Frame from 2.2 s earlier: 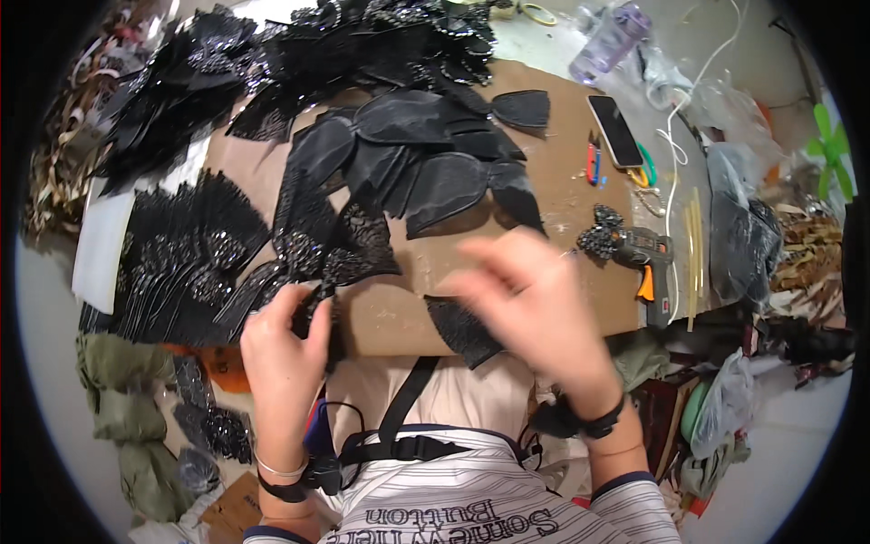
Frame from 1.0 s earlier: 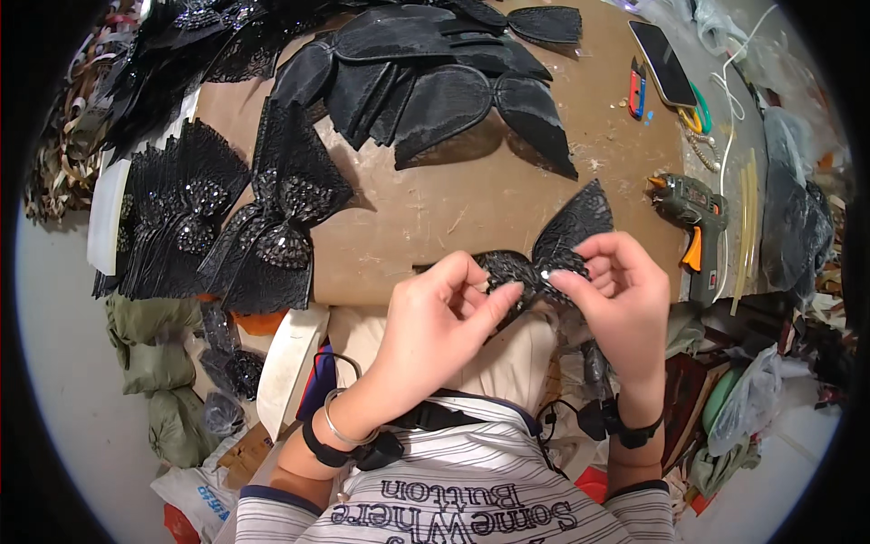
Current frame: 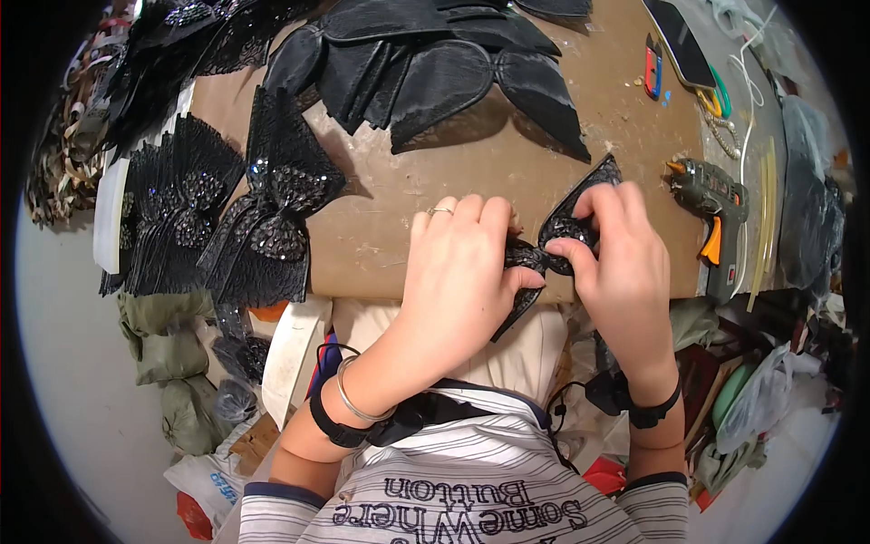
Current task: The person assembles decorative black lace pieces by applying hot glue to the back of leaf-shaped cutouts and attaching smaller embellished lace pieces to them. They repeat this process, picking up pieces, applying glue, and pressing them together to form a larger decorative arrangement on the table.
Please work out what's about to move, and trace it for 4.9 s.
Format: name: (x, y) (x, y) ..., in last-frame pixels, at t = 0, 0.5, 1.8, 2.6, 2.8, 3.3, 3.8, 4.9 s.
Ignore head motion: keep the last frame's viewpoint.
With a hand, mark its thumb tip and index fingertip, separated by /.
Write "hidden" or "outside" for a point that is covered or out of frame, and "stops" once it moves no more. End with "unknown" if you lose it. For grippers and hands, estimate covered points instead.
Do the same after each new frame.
hot glue gun: (715, 204) (715, 204) (715, 204) (715, 204) (715, 204) (715, 204) (707, 201) (644, 235)
black lace bow cutout: (541, 258) (557, 292) (396, 280) (285, 198) (285, 195) (278, 206) stops
small beaded black bow: (544, 254) (554, 288) (397, 278) (285, 197) (287, 199) (278, 206) stops
black lace bow cutout: (493, 79) (493, 79) (493, 79) (493, 75) (615, 218) (542, 234) (543, 243) (543, 243)
black lace bow cutout: hidden hidden hidden (314, 37) (314, 37) (324, 34) outside (522, 145)
left hand: (529, 273)/(506, 235) (541, 327)/(508, 292) (395, 310)/(370, 290) (301, 218)/(271, 205) (296, 223)/(272, 205) (323, 75)/(301, 23) outside (486, 201)/(481, 157)
right hand: (565, 239)/(588, 215) (598, 309)/(605, 287) (412, 273)/(418, 252) (560, 67)/(518, 27) (613, 181)/(589, 166) (584, 220)/(581, 187) (710, 256)/(723, 252) (631, 314)/(631, 238)

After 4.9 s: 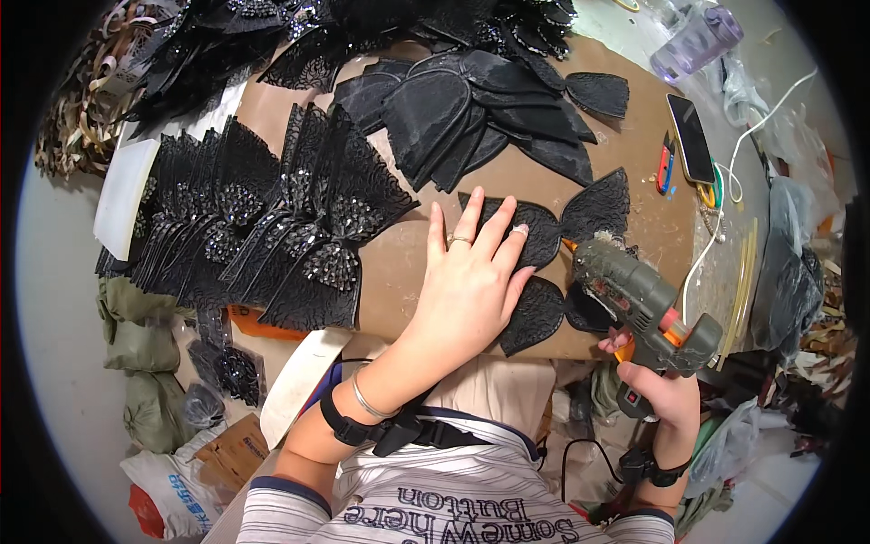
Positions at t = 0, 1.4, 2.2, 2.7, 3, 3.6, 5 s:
hot glue gun: (642, 310) (663, 347) (637, 364) (695, 320) (696, 299) stops
small beaded black bow: hidden hidden hidden hidden hidden (596, 51) (593, 235)
left hand: (518, 269)/(520, 231) (510, 288)/(513, 236) (502, 304)/(513, 250) (500, 300)/(512, 239) (509, 306)/(513, 239) (512, 264)/(513, 199) (541, 216)/(545, 185)
right hand: (625, 370)/(630, 311) (647, 404)/(649, 372) (622, 412)/(627, 401) (682, 366)/(675, 346) (716, 166)/(719, 159) (631, 48)/(627, 47) (623, 239)/(623, 228)

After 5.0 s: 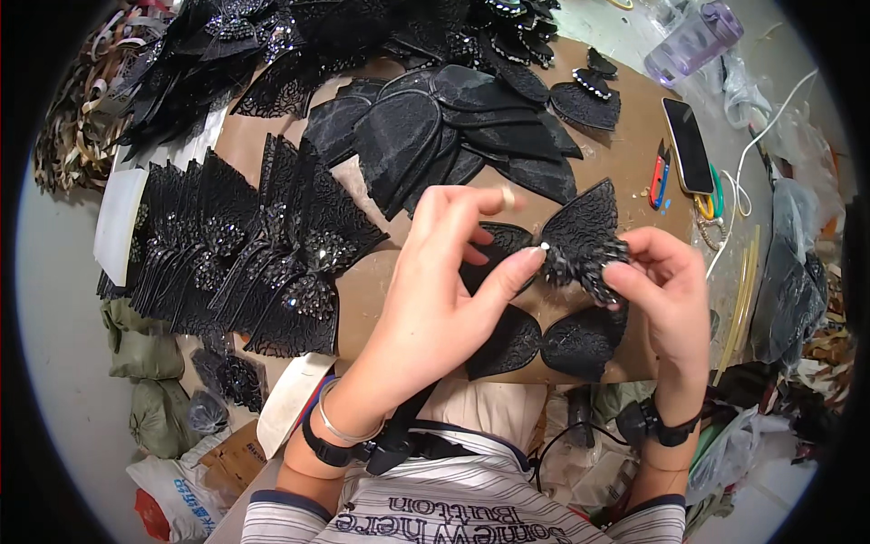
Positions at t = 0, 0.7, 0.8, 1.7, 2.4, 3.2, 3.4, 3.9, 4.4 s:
black lace bow cutout: (551, 238) (543, 251) (542, 251) (549, 243) (556, 350) (499, 365) (484, 364) (404, 330) (443, 364)
small beaded black bow: (571, 265) (543, 253) (543, 252) (560, 241) (546, 349) (493, 366) (483, 362) (382, 339) (437, 364)
left hand: (514, 248)/(520, 212) (527, 255)/(503, 222) (527, 255)/(502, 221) (513, 241)/(513, 217) (528, 375)/(498, 342) (488, 392)/(474, 365) (478, 385)/(461, 360) (382, 374)/(373, 340) (434, 387)/(418, 367)
right hand: (605, 268)/(607, 254) (566, 241)/(576, 239) (567, 242)/(577, 240) (577, 234)/(597, 229) (561, 349)/(578, 295) (506, 356)/(511, 344) (486, 365)/(494, 356) (576, 274)/(575, 237) (445, 369)/(446, 353)

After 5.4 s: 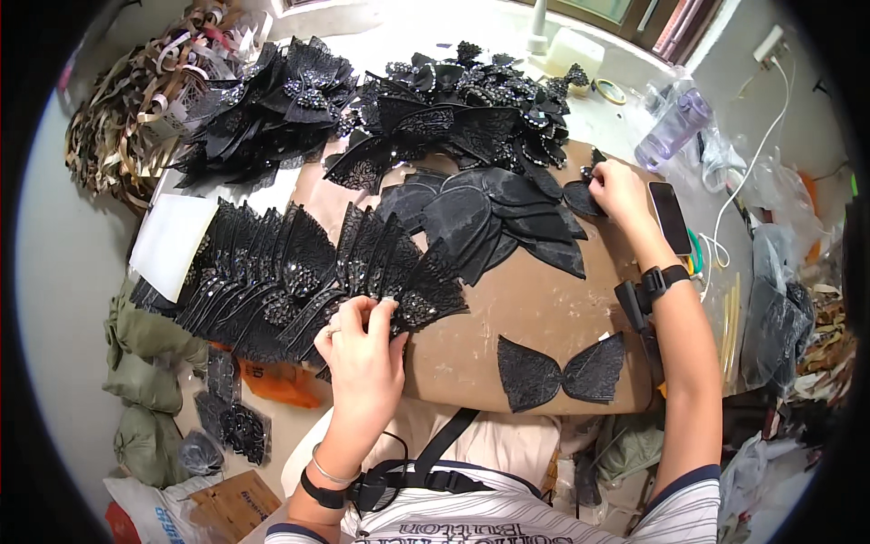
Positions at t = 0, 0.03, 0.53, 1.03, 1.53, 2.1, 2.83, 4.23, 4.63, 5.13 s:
hot glue gun: (650, 340) (650, 340) (650, 340) (650, 340) (650, 340) (650, 340) (650, 340) (650, 340) (650, 340) (674, 348)
black lace bow cutout: (561, 375) (561, 375) (561, 375) (566, 370) (566, 373) (572, 370) (556, 401) (473, 329) (431, 340) (431, 340)
small beaded black bow: (593, 167) (595, 168) (572, 412) (564, 375) (563, 378) (567, 371) (549, 407) (479, 325) (430, 341) (430, 341)
black lace bow cutout: hidden hidden hidden hidden hidden hidden hidden hidden (480, 197) (565, 216)
left hand: (399, 338)/(390, 306) (399, 337)/(392, 306) (561, 429)/(567, 387) (547, 380)/(545, 342) (545, 373)/(552, 343) (551, 390)/(541, 366) (540, 422)/(518, 403) (476, 295)/(464, 258) (472, 221)/(458, 192) (527, 242)/(533, 207)
right hand: (595, 183)/(596, 169) (601, 180)/(602, 170) (616, 416)/(605, 404) (580, 381)/(590, 369) (578, 376)/(596, 381) (598, 412)/(600, 419) (561, 401)/(575, 382) (460, 341)/(494, 286) (641, 365)/(652, 340) (670, 372)/(683, 378)

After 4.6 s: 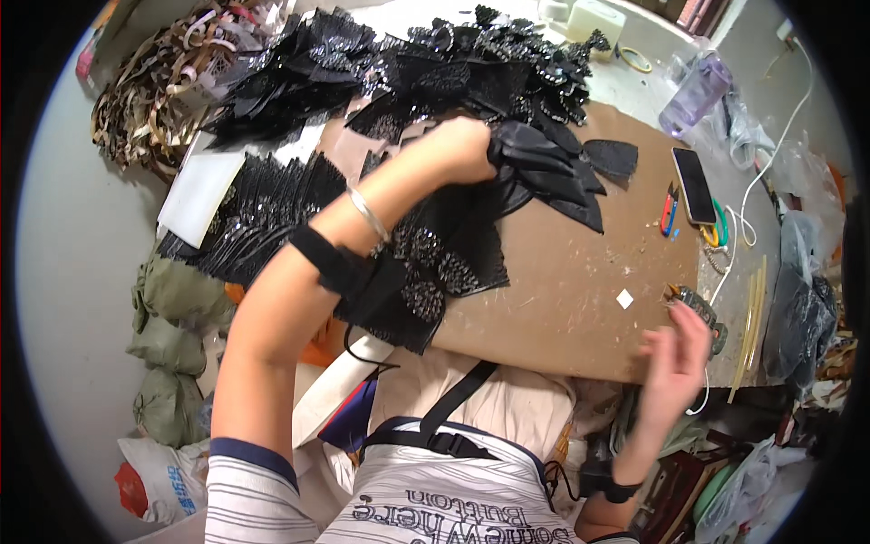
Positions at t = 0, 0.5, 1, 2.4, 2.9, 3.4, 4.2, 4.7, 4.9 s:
hot glue gun: (700, 313) (696, 325) (740, 377) (713, 322) (723, 345) (678, 339) (627, 318) (644, 317) (657, 337)
black lace bow cutout: (500, 152) (574, 158) (608, 283) (581, 286) (581, 286) (578, 265) stops
black lace bow cutout: hidden (575, 167) (603, 308) (604, 354) (567, 319) (584, 325) stops
left hand: (490, 173)/(477, 146) (530, 174)/(536, 142) (580, 309)/(597, 271) (571, 403)/(601, 366) (580, 380)/(586, 327) (547, 253)/(563, 248) (549, 336)/(558, 307) stops
right hand: (658, 331)/(671, 306) (691, 352)/(703, 360) (717, 404)/(724, 375) (687, 345)/(690, 315) (688, 385)/(691, 355) (645, 370)/(650, 336) (614, 377)/(621, 357) (630, 374)/(639, 358) (639, 397)/(649, 366)

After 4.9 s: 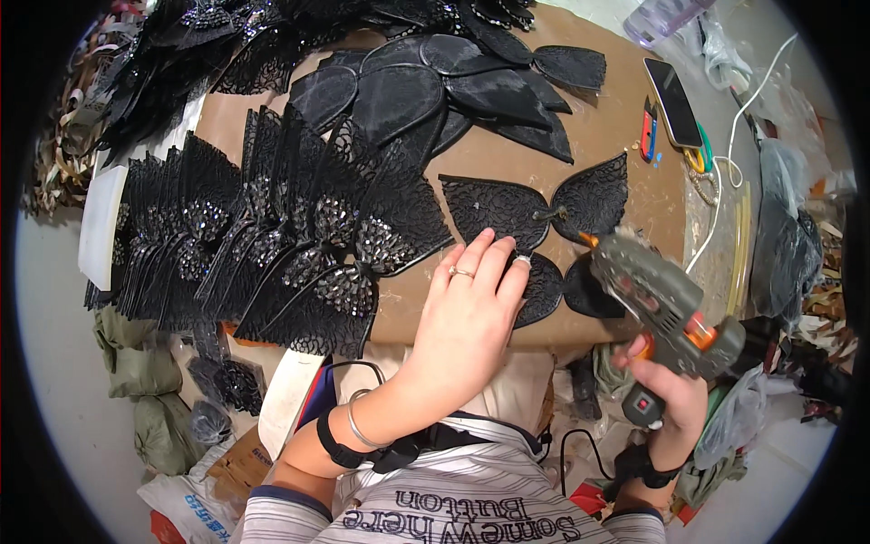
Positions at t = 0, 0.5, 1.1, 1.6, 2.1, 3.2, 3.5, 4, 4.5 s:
hot glue gun: (659, 306) (624, 351) (655, 349) (707, 236) stops
small beaded black bow: hidden hidden hidden hidden outside (634, 233) (592, 309) (547, 217) (548, 217)
left hand: (513, 302)/(524, 263) (509, 295)/(522, 258) (505, 298)/(520, 262) (514, 299)/(520, 259) (524, 292)/(524, 259) (606, 264)/(619, 217) (561, 326)/(540, 298) (528, 218)/(504, 182) (526, 214)/(525, 176)
right hand: (636, 369)/(643, 326) (602, 399)/(607, 382) (634, 397)/(639, 375) (719, 173)/(730, 181) outside (671, 263)/(659, 230) (616, 317)/(629, 299) (573, 209)/(580, 207) (569, 207)/(592, 202)

